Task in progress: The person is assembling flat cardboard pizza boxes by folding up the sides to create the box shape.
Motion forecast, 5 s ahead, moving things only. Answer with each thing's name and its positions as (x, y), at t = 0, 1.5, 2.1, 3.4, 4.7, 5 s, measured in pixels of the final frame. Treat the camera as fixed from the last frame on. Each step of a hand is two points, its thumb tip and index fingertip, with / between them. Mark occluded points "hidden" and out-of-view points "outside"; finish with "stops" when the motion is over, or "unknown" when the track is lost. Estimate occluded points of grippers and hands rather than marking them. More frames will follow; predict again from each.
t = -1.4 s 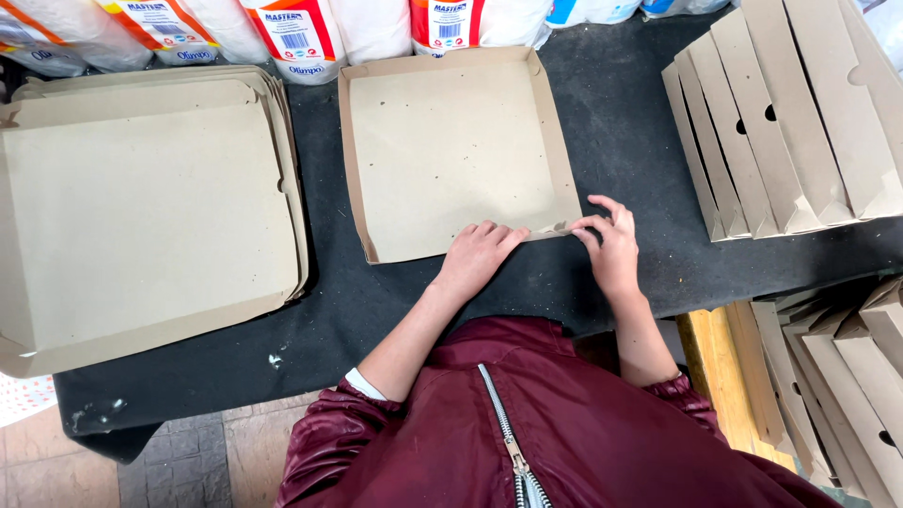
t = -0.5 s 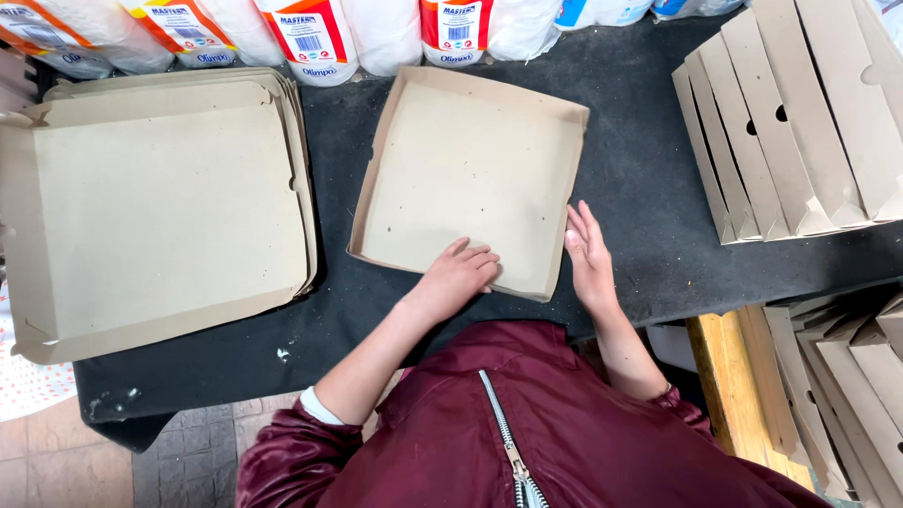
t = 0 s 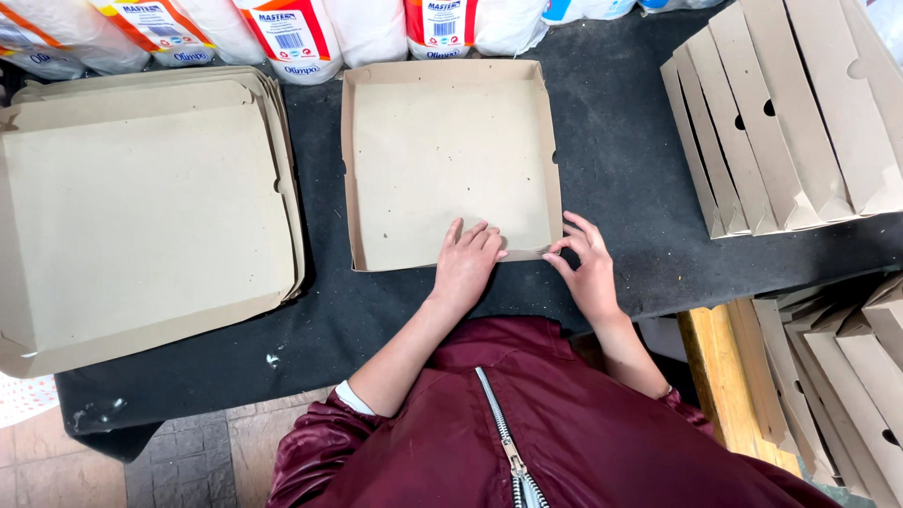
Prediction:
crumb-speckled cardboard pizza tray: (450, 165) (426, 171) (429, 169) (451, 163) (473, 186) (436, 163)
left hand: (508, 254)/(497, 243) (487, 262)/(479, 245) (487, 254)/(477, 249) (500, 262)/(499, 248) (448, 286)/(442, 269) (493, 261)/(480, 246)
right hand: (546, 256)/(552, 252) (540, 242)/(547, 225) (547, 246)/(548, 243) (555, 259)/(561, 243) (586, 225)/(592, 199) (542, 255)/(545, 240)

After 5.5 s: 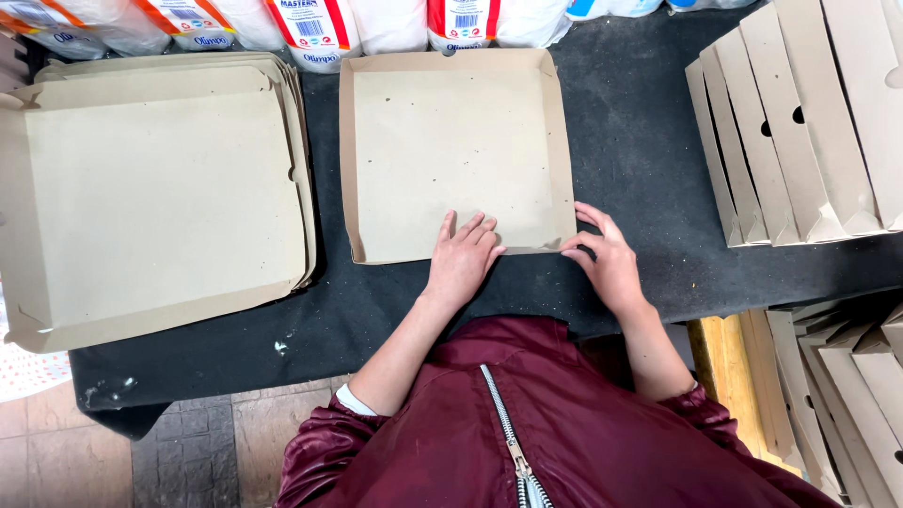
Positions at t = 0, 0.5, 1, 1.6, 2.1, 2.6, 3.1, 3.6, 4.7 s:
crumb-speckled cardboard pizza tray: (457, 157) (456, 154) (481, 169) (497, 175) (483, 194) (478, 201) (482, 201) (479, 204) (466, 184)
left hand: (507, 247)/(492, 239) (491, 253)/(480, 245) (412, 244)/(415, 230) (456, 257)/(452, 258) (521, 278)/(512, 236) (433, 261)/(405, 212) (445, 171)/(419, 119) (452, 136)/(424, 93) (427, 327)/(439, 333)
right hand: (563, 251)/(563, 249) (534, 266)/(532, 249) (600, 227)/(610, 212) (577, 216)/(627, 180) (515, 229)/(526, 185) (524, 242)/(552, 193) (513, 156)/(545, 105) (502, 128)/(539, 84) (604, 215)/(615, 200)

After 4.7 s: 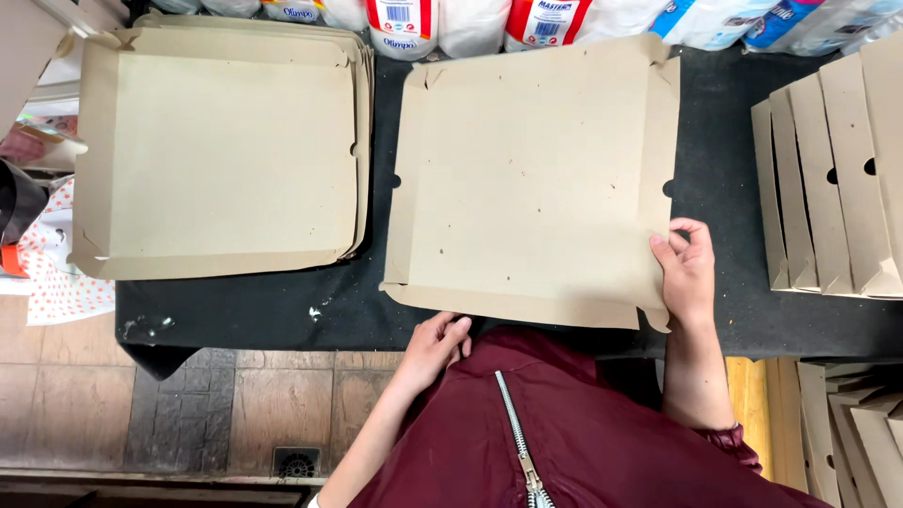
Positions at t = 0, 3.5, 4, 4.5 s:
crumb-speckled cardboard pizza tray: (529, 186) (247, 157) stops
folded cardboard pizza box: (892, 141) hidden outside (604, 204)
left hand: (467, 319)/(476, 328) (330, 220)/(303, 196) (409, 209)/(394, 181) (565, 224)/(515, 182)

